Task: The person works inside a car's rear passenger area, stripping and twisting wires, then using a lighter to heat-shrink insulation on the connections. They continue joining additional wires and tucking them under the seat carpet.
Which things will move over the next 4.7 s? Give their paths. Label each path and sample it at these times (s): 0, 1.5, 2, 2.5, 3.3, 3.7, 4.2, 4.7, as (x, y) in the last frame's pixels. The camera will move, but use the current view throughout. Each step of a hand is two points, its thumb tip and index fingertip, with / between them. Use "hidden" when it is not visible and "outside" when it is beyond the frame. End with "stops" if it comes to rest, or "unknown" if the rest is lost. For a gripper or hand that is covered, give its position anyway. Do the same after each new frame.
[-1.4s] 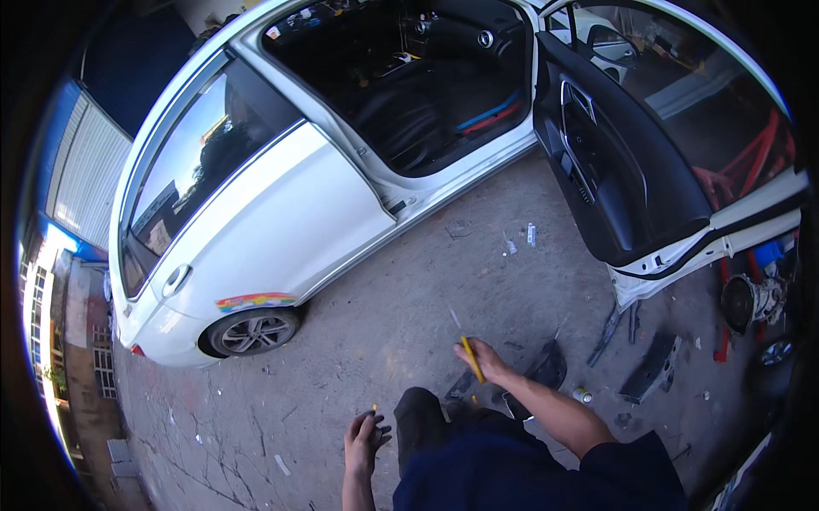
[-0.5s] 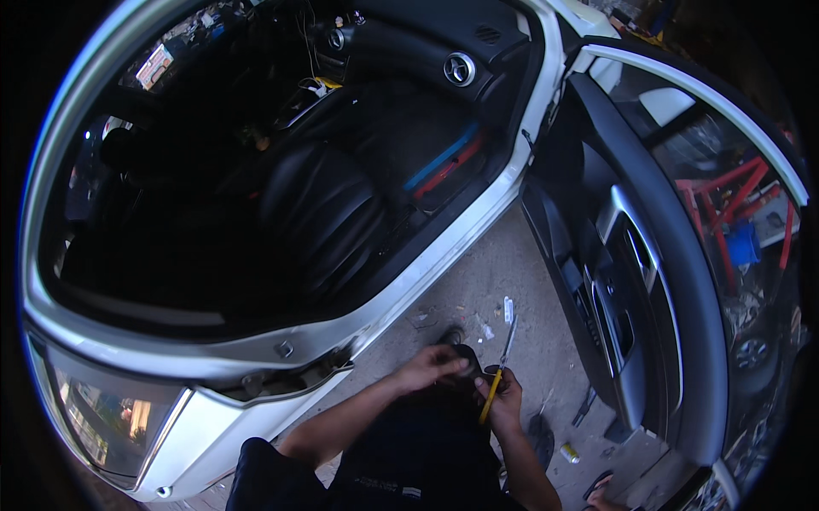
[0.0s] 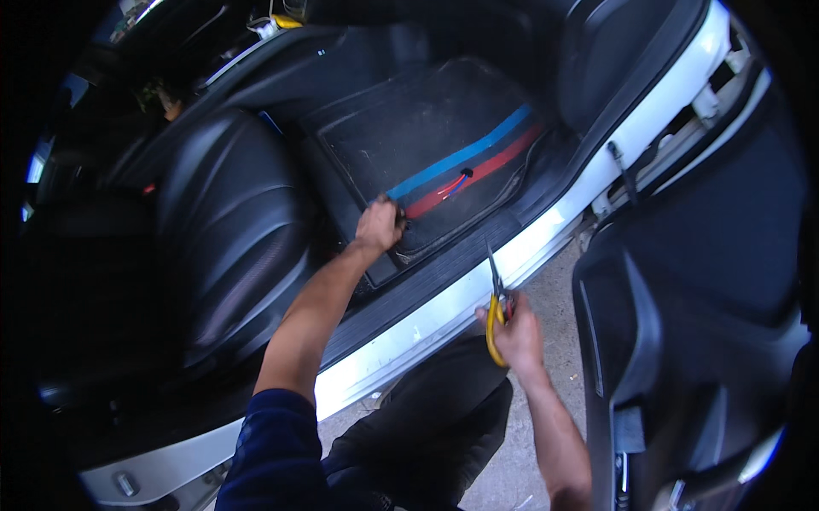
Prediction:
scissors with yellow and red handles: (498, 304) (495, 166) stops
left hand: (401, 221)/(397, 214) (521, 63)/(515, 63) (479, 59)/(484, 58) (485, 68)/(490, 68) (480, 71)/(488, 73) (478, 69)/(490, 72) (480, 70)/(490, 71) (483, 72)/(483, 67)
right hand: (481, 311)/(508, 301) (491, 185)/(494, 174) (491, 194)/(493, 179) (497, 121)/(500, 120) (483, 55)/(486, 67) (487, 50)/(483, 56) (485, 53)/(486, 60) (490, 69)/(487, 71)

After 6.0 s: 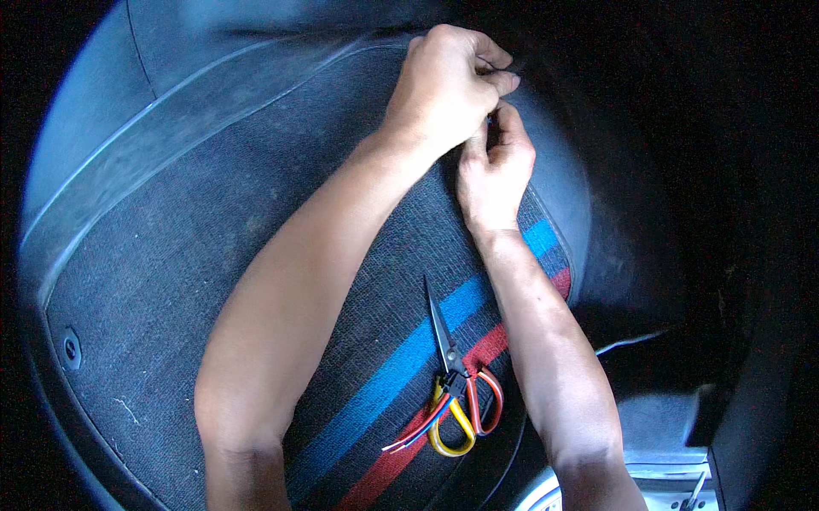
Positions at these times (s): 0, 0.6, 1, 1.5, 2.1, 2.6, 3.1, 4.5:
scissors with yellow and red handles: (454, 370) (454, 370) (454, 370) (454, 370) (454, 370) (454, 370) (454, 370) (428, 363)
connector with green wires: (493, 121) (489, 114) (493, 127) (493, 116) (489, 110) (503, 116) (517, 122) (491, 127)
left hand: (511, 81)/(496, 58) (491, 58)/(492, 61) (509, 74)/(509, 71) (441, 43)/(446, 46) (509, 84)/(495, 72) (515, 97)/(504, 83) (524, 131)/(519, 118) (497, 115)/(499, 104)
right hand: (469, 109)/(476, 101) (463, 112)/(462, 123) (463, 113)/(464, 117) (464, 116)/(462, 128) (477, 114)/(475, 113) (557, 71)/(537, 65) (548, 66)/(526, 69) (428, 410)/(459, 366)

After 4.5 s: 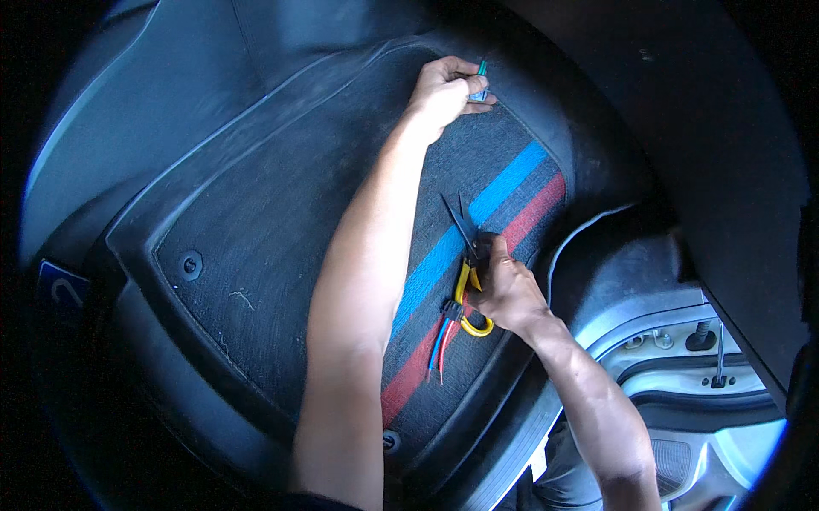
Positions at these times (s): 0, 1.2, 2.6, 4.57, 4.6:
scissors with yellow and red handles: (471, 258) (509, 142) (499, 133) (511, 119) (509, 116)
right hand: (475, 290)/(493, 254) (527, 109)/(486, 149) (488, 102)/(476, 140) (501, 83)/(488, 116) (498, 80)/(486, 113)

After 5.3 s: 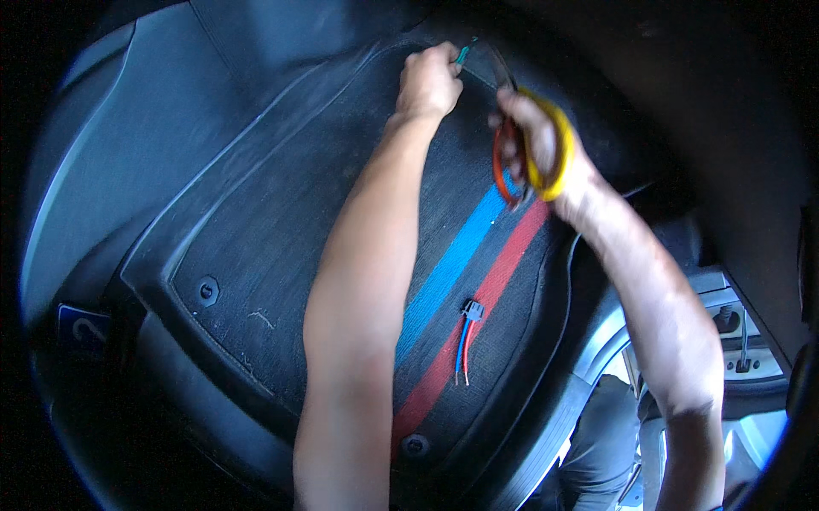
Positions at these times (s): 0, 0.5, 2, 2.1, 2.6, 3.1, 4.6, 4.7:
scissors with yellow and red handles: (517, 118) (495, 228) stops
connector with green wires: (459, 61) (473, 69) (484, 63) (485, 53) (454, 52) (474, 53) (481, 65) (480, 65)
left hand: (454, 69)/(455, 55) (473, 67)/(480, 68) (482, 53)/(499, 66) (486, 52)/(497, 68) (451, 54)/(448, 58) (469, 67)/(462, 60) (472, 57)/(483, 64) (476, 58)/(490, 67)
right hand: (502, 92)/(498, 127) (510, 99)/(515, 96) (506, 31)/(492, 40) (491, 33)/(488, 48) (507, 12)/(494, 19) (511, 58)/(517, 77) (492, 24)/(473, 46) (484, 29)/(481, 53)

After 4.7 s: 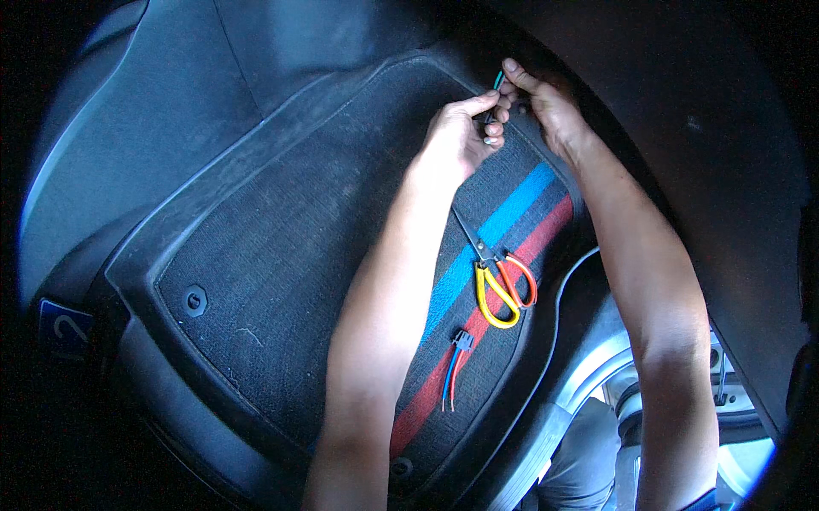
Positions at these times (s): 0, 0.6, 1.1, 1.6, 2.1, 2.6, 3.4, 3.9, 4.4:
connector with green wires: (494, 97) (513, 98) (500, 108) (501, 107) (498, 103) (493, 104) (492, 100) (497, 104) (491, 104)
left hand: (491, 90)/(503, 100) (514, 111)/(511, 125) (496, 104)/(511, 111) (501, 118)/(512, 107) (488, 107)/(499, 104) (478, 105)/(492, 107) (488, 85)/(488, 94) (496, 100)/(505, 100) (491, 110)/(497, 107)
right hand: (504, 62)/(495, 84) (312, 98)/(339, 106) (522, 350)/(538, 369) (463, 472)/(465, 460) (456, 470)/(460, 450) (543, 207)/(532, 223) (501, 77)/(493, 97) (514, 91)/(510, 106) (495, 293)/(500, 257)

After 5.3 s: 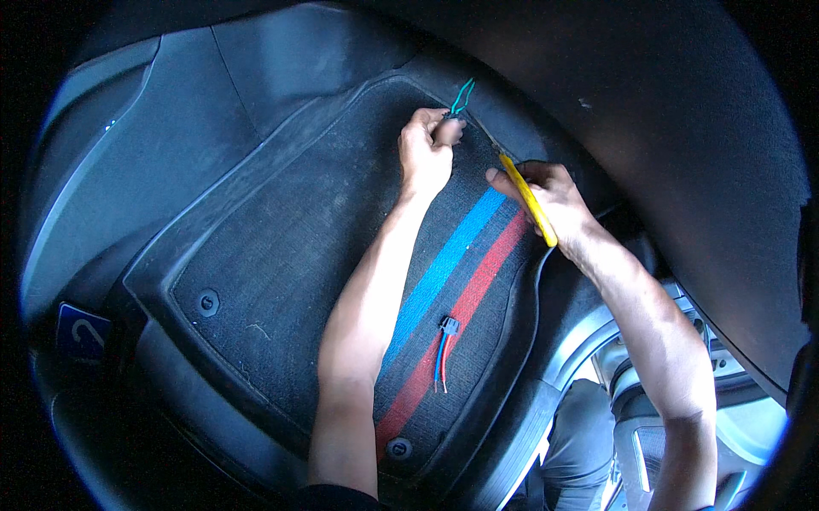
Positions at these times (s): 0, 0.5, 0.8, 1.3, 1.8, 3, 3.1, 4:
scissors with yellow and red handles: (509, 169) (499, 157) (485, 144) (476, 135) (484, 159) (482, 274) (481, 274) (484, 300)
connector with red and blue wires: (444, 349) (444, 349) (444, 349) (444, 349) (444, 349) (444, 349) (444, 349) (437, 276)
left hand: (451, 122)/(449, 113) (442, 121)/(440, 111) (436, 119)/(438, 112) (431, 117)/(433, 109) (426, 116)/(429, 109) (436, 112)/(446, 107) (439, 110)/(449, 107) (442, 112)/(454, 109)
right hand: (485, 169)/(498, 170) (471, 162)/(504, 177) (451, 154)/(496, 169) (446, 154)/(478, 158) (475, 174)/(489, 174) (486, 297)/(506, 272) (492, 298)/(506, 271) (459, 273)/(455, 237)

